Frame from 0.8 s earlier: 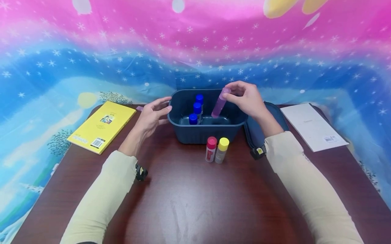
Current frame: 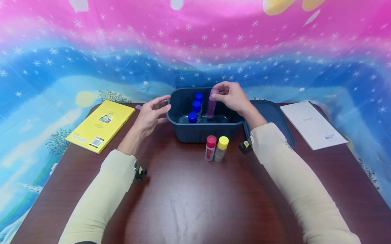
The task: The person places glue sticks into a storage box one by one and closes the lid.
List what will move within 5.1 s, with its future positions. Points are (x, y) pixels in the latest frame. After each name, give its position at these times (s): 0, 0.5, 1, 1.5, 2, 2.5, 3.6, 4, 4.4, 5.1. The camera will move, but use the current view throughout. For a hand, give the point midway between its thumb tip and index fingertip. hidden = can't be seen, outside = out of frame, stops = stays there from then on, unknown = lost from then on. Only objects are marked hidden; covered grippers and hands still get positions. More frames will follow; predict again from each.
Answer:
right hand: (214, 93) (213, 96) (212, 97) (212, 96) (217, 89) (222, 90) (227, 116) (225, 128) (225, 138) (224, 144)

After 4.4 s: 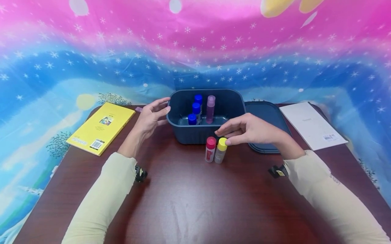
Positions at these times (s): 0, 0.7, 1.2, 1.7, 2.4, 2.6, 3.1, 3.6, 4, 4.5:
yellow-capped glue stick: (221, 150) (221, 151) (224, 147) (227, 135) (221, 123) (219, 122) (218, 113) (222, 104) (219, 106) (214, 109)
right hand: (224, 139) (223, 145) (228, 139) (232, 125) (230, 113) (228, 111) (232, 100) (236, 91) (229, 92) (220, 97)

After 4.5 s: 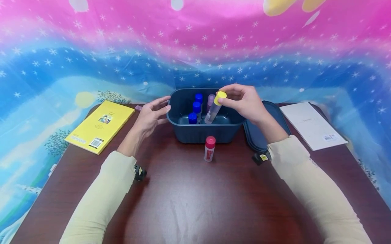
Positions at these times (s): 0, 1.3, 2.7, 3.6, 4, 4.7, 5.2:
right hand: (221, 96) (213, 104) (211, 108) (218, 102) (220, 105) (212, 119) (208, 134)

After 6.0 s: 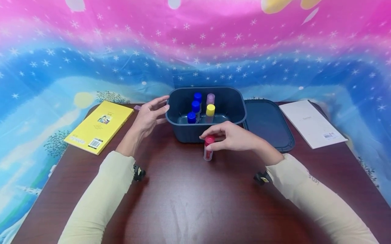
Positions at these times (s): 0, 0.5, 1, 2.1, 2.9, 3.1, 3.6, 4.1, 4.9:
red-capped glue stick: (209, 148) (209, 148) (204, 142) (206, 117) (217, 107) (219, 107) (222, 112) (222, 113) (220, 116)
right hand: (206, 144) (208, 142) (206, 134) (219, 103) (228, 94) (229, 94) (226, 99) (222, 106) (219, 110)

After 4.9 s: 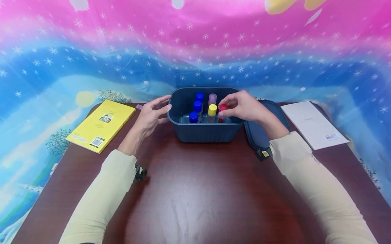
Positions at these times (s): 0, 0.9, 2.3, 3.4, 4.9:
right hand: (221, 111) (219, 111) (221, 104) (251, 91) (278, 109)

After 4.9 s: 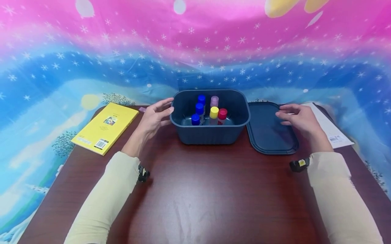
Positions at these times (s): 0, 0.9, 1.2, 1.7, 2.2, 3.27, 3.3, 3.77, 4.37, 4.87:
dark blue storage box lid: (272, 127) (272, 127) (272, 127) (271, 127) (269, 127) (274, 115) (275, 115) (281, 109) (283, 97) (263, 90)
right hand: (280, 110) (289, 118) (290, 120) (292, 124) (292, 119) (302, 107) (303, 106) (315, 104) (317, 95) (297, 88)

